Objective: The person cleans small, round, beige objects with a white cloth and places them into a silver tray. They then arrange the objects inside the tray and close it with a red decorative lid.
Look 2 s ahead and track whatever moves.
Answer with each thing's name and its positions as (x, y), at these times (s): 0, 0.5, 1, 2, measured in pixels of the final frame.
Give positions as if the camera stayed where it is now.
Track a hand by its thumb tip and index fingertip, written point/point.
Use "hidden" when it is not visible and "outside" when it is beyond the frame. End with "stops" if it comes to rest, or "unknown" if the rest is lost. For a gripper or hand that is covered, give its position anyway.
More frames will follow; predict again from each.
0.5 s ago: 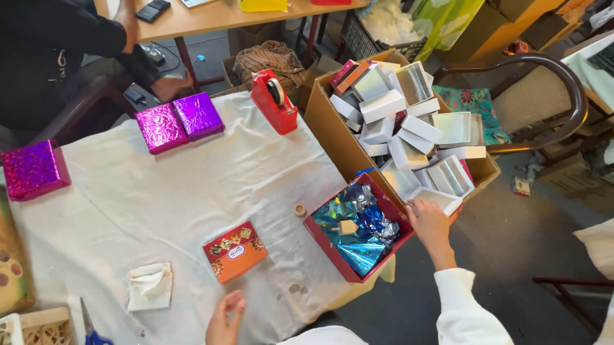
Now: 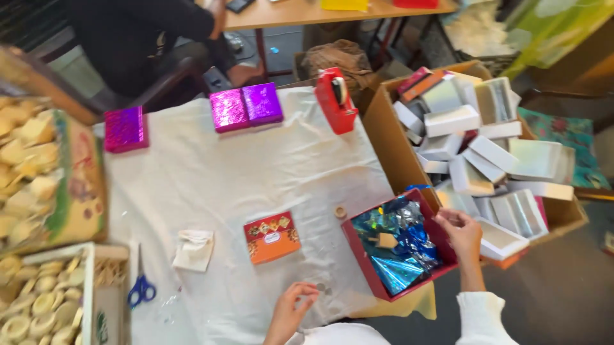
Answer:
red and orange decorative box: (272, 238) (263, 242) (272, 235) (295, 193)
left hand: (306, 294)/(309, 291) (288, 320)/(281, 303) (250, 320)/(248, 310) outside
right hand: (435, 219)/(436, 212) (269, 260)/(265, 248) (270, 260)/(277, 245) (291, 219)/(294, 195)

